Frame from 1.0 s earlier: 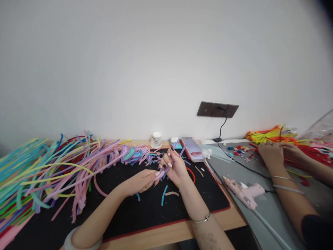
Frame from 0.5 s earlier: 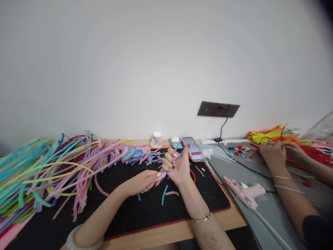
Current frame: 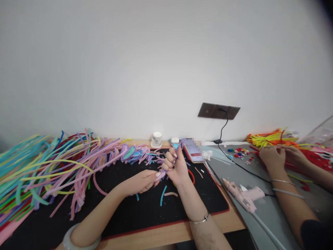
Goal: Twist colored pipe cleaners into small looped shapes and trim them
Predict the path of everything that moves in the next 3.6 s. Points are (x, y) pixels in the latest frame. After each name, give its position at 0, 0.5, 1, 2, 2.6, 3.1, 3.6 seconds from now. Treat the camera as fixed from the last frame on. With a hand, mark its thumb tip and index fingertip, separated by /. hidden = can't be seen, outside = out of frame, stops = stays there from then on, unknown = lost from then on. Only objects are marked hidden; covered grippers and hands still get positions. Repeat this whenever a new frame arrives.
pink and purple pipe cleaner bundle: (162, 174) (162, 174) (162, 173) (162, 171) (160, 167) (158, 168) (158, 169)
left hand: (161, 172)/(156, 184) (160, 172)/(157, 185) (161, 171)/(156, 183) (160, 170)/(153, 181) (158, 170)/(151, 179) (158, 170)/(150, 180) (159, 170)/(154, 180)
right hand: (179, 145)/(176, 157) (182, 144)/(177, 157) (182, 144)/(179, 157) (184, 144)/(182, 157) (162, 153)/(163, 159) (156, 161)/(161, 170) (153, 162)/(156, 174)

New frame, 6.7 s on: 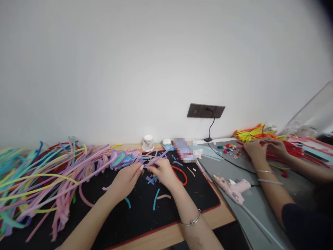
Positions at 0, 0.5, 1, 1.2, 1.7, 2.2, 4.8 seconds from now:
left hand: (141, 168)/(142, 174) (141, 169)/(142, 173) (142, 168)/(143, 173) (144, 168)/(144, 173) (144, 167)/(143, 172) (139, 164)/(139, 167) (140, 168)/(140, 174)
right hand: (146, 167)/(145, 168) (147, 165)/(148, 173) (145, 164)/(150, 172) (147, 165)/(151, 171) (148, 164)/(149, 173) (147, 166)/(146, 175) (144, 168)/(146, 165)

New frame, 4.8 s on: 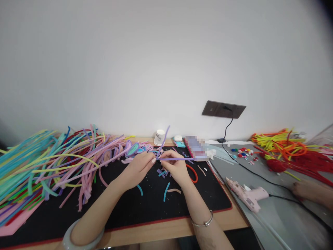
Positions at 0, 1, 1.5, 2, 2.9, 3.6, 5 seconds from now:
left hand: (155, 160)/(154, 166) (155, 159)/(154, 166) (154, 156)/(152, 164) (153, 158)/(152, 164) (154, 163)/(155, 169) (154, 159)/(158, 159) (153, 151)/(151, 157)
right hand: (159, 161)/(161, 158) (161, 156)/(165, 158) (161, 157)/(163, 161) (160, 161)/(160, 164) (158, 160)/(162, 168) (163, 153)/(163, 163) (154, 162)/(155, 165)

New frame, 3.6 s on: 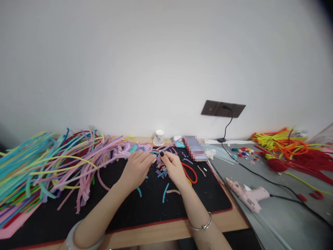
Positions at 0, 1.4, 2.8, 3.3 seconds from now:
pink and purple pipe cleaner bundle: (158, 155) (151, 158) (151, 165) (150, 152)
left hand: (152, 160)/(156, 160) (151, 152)/(149, 157) (151, 162)/(148, 168) (151, 152)/(149, 157)
right hand: (161, 154)/(161, 164) (152, 163)/(154, 166) (162, 164)/(160, 164) (171, 151)/(162, 150)

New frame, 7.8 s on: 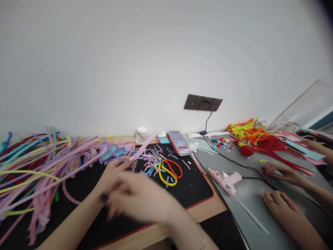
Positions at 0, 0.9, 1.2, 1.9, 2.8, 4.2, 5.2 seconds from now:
pink and purple pipe cleaner bundle: (133, 158) (141, 164) (142, 165) (138, 162) (138, 164) (140, 164) (141, 166)
left hand: (135, 160)/(133, 161) (141, 167)/(140, 167) (144, 167)/(140, 170) (138, 162)/(138, 164) (141, 165)/(140, 168) (141, 166)/(139, 170) (142, 169)/(137, 173)
right hand: (234, 178)/(231, 180) (143, 160)/(142, 159) (142, 163)/(139, 158) (142, 161)/(143, 159) (144, 159)/(147, 157) (145, 157)/(148, 159) (145, 159)/(148, 159)

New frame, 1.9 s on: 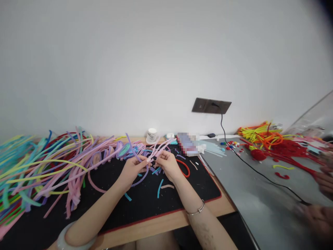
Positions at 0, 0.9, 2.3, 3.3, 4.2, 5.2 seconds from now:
left hand: (151, 159)/(149, 161) (153, 161)/(151, 164) (153, 162)/(151, 166) (153, 165)/(149, 168) stops

